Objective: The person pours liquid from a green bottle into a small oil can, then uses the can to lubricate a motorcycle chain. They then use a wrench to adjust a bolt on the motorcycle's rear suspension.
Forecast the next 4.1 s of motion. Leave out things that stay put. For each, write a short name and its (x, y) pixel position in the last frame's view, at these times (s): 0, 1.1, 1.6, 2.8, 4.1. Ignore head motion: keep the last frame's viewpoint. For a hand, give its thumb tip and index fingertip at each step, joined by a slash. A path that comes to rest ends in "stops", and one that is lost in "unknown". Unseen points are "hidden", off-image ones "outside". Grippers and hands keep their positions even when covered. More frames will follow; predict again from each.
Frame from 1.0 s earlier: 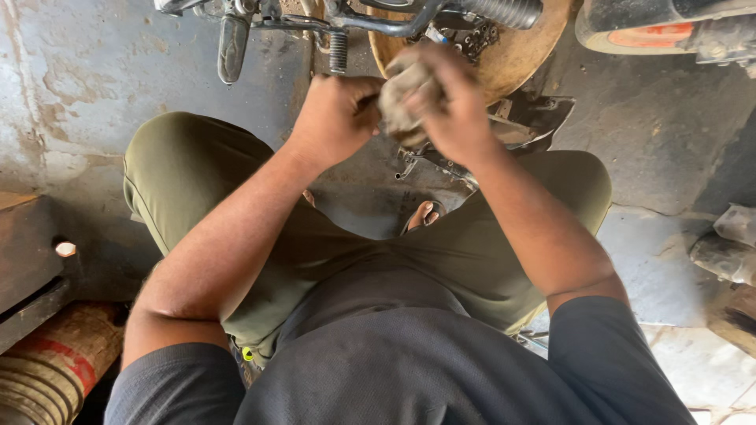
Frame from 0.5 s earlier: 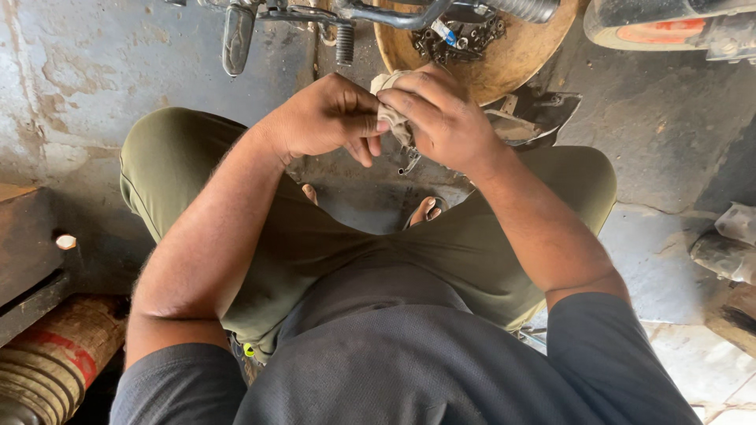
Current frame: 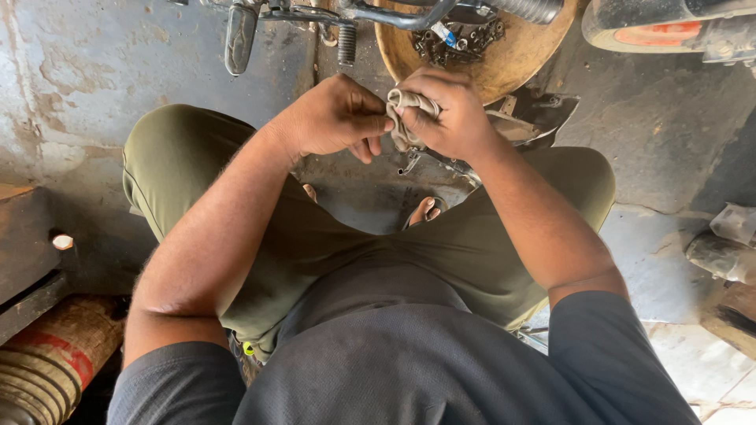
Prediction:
dirty beige cloth rag: (408, 117) (379, 162) (384, 160) (381, 169) (364, 158)
left hand: (390, 126)/(391, 133) outside outside outside outside
right hand: (401, 106)/(398, 99) (371, 165)/(372, 144) (376, 165)/(379, 149) (357, 187)/(351, 170) (362, 199)/(351, 173)

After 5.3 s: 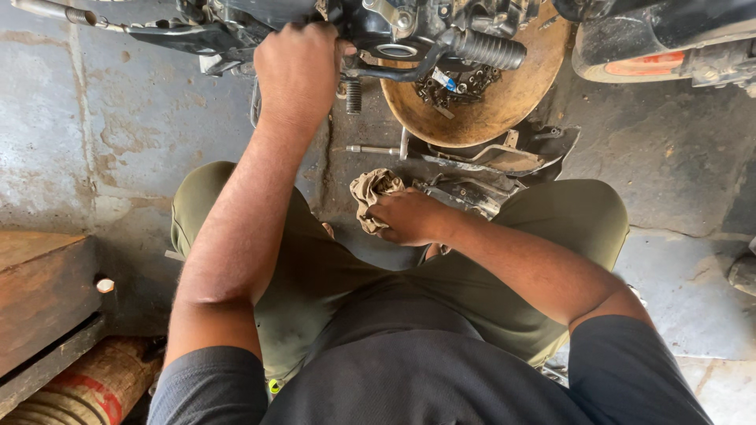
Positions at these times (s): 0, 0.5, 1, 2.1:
left hand: (348, 38)/(327, 47) (357, 51)/(325, 49) (342, 46)/(337, 44) (355, 47)/(338, 49)

